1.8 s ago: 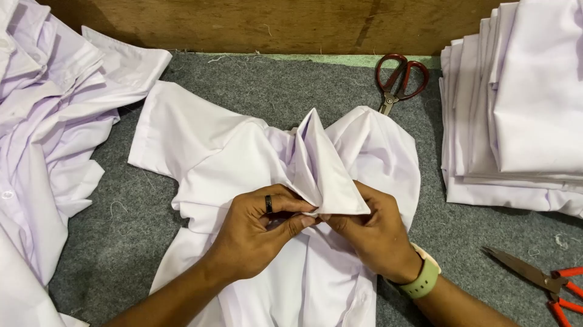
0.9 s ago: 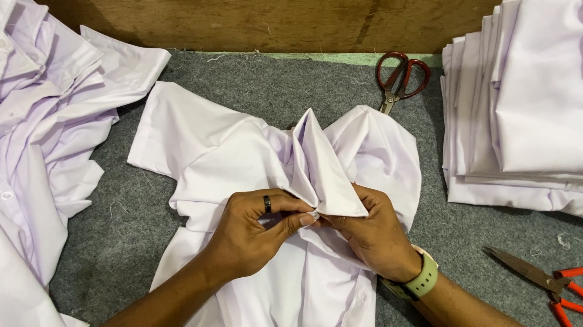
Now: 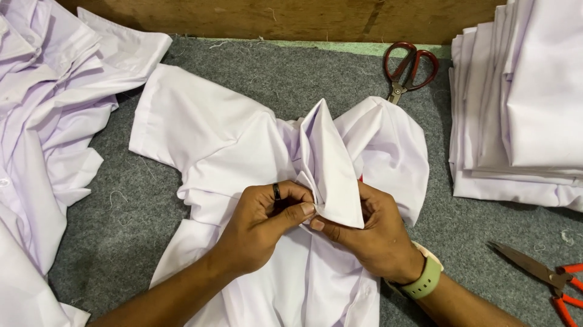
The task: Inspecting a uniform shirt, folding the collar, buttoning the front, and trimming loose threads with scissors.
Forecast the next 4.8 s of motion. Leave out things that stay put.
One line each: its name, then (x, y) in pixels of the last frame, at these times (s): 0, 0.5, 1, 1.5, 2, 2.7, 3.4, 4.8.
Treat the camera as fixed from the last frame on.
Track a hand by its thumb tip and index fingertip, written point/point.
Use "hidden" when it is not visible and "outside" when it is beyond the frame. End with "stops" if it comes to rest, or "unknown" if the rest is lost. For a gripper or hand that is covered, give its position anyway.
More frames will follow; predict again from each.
left hand: (310, 207)/(312, 216) (310, 205)/(311, 214) (313, 208)/(316, 207) (314, 210)/(318, 210) (313, 208)/(314, 213) (323, 220)/(305, 206) (314, 216)/(305, 186) (292, 243)/(301, 233)
right hand: (312, 225)/(318, 200) (314, 225)/(322, 200) (330, 218)/(328, 190) (326, 221)/(330, 194) (322, 232)/(328, 195) (335, 214)/(342, 213) (333, 214)/(323, 214) (336, 234)/(340, 238)

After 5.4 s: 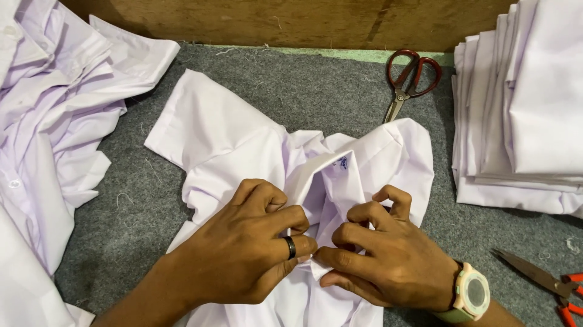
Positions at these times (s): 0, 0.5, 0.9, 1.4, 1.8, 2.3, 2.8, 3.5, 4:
left hand: (295, 253)/(306, 251) (293, 251)/(316, 231) (322, 249)/(286, 225) (321, 236)/(323, 203) (326, 235)/(330, 223) (319, 239)/(322, 234) (313, 228)/(327, 221) (317, 249)/(308, 210) (318, 248)/(308, 162)
right hand: (321, 279)/(322, 255) (316, 269)/(305, 230) (344, 231)/(336, 225) (337, 232)/(338, 223) (334, 237)/(334, 226) (333, 249)/(332, 241) (333, 250)/(323, 245) (335, 258)/(337, 253) (302, 291)/(325, 285)

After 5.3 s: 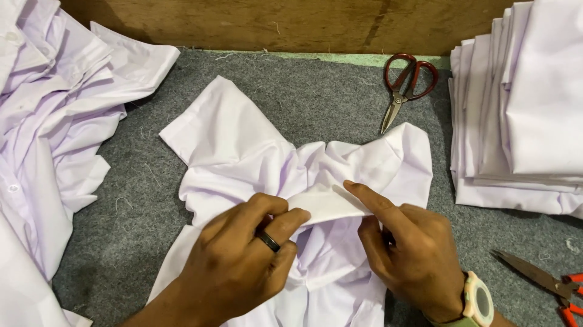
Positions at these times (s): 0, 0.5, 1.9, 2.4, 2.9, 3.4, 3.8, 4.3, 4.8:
left hand: (284, 232)/(303, 215) (280, 214)/(289, 225) (289, 221)/(315, 218) (302, 228)/(314, 217) (271, 220)/(303, 203) (336, 255)/(325, 236) (314, 250)/(301, 258) (317, 252)/(307, 256) (327, 257)/(318, 237)
right hand: (369, 216)/(351, 186) (366, 237)/(349, 191) (354, 227)/(338, 189) (355, 223)/(333, 202) (368, 222)/(350, 177) (365, 218)/(371, 194) (330, 250)/(319, 233) (347, 232)/(340, 232) (353, 226)/(346, 222)

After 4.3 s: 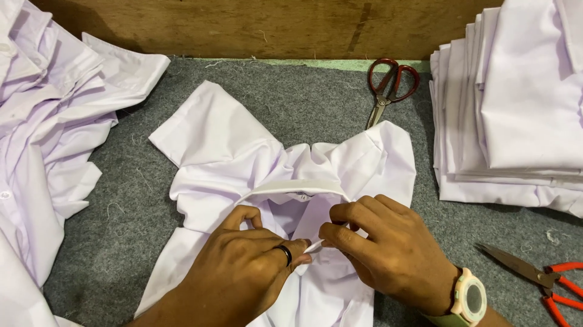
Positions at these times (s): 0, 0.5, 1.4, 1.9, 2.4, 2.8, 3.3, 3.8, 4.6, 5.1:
left hand: (305, 252)/(296, 256) (314, 256)/(305, 237) (293, 264)/(281, 251) (295, 234)/(282, 194) (303, 226)/(289, 207) (278, 214)/(279, 234) (285, 214)/(258, 232) (266, 213)/(252, 215) (259, 218)/(260, 176) (290, 268)/(289, 250)
right hand: (333, 231)/(327, 231) (339, 224)/(332, 221) (311, 253)/(310, 250) (314, 259)/(307, 258) (324, 232)/(331, 193) (317, 234)/(317, 224) (329, 224)/(330, 218) (348, 214)/(343, 201) (287, 283)/(294, 243) (298, 263)/(303, 256)

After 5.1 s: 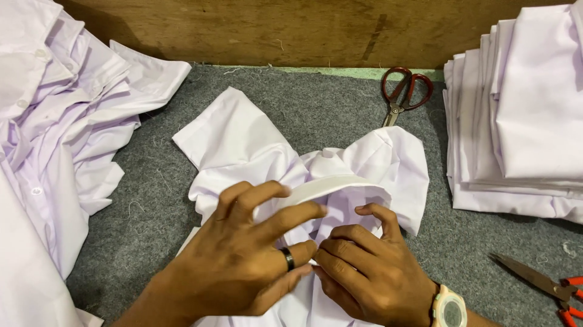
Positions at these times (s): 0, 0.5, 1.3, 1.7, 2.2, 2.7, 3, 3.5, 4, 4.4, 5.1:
left hand: (306, 270)/(306, 252) (294, 260)/(257, 242) (264, 231)/(246, 219) (287, 224)/(292, 204) (259, 215)/(277, 208) (293, 222)/(297, 214) (304, 219)/(304, 228) (308, 221)/(313, 223) (290, 232)/(320, 196) (293, 251)/(301, 213) (321, 290)/(319, 269)
right hand: (315, 265)/(319, 258) (329, 273)/(336, 272) (326, 289)/(328, 277) (328, 260)/(333, 226) (333, 246)/(312, 211) (321, 243)/(320, 204) (326, 241)/(320, 214) (326, 235)/(320, 214) (336, 243)/(342, 209) (348, 224)/(340, 198) (351, 266)/(343, 260)

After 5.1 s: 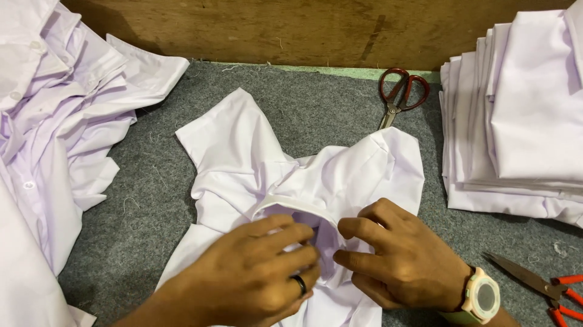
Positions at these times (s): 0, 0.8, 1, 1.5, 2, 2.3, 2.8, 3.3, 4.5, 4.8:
left hand: (317, 288)/(315, 266) (292, 253)/(309, 260) (293, 262)/(304, 264) (319, 289)/(298, 268) (316, 284)/(300, 265) (299, 262)/(299, 268) (293, 254)/(278, 269) (321, 279)/(298, 274) (292, 281)/(266, 278) (288, 261)/(277, 256)
right hand: (347, 263)/(339, 258) (325, 277)/(339, 260) (321, 271)/(342, 263) (319, 270)/(342, 265) (320, 277)/(326, 266) (319, 272)/(326, 262) (316, 263)/(320, 263) (313, 278)/(331, 265) (346, 262)/(356, 247) (350, 253)/(361, 242)

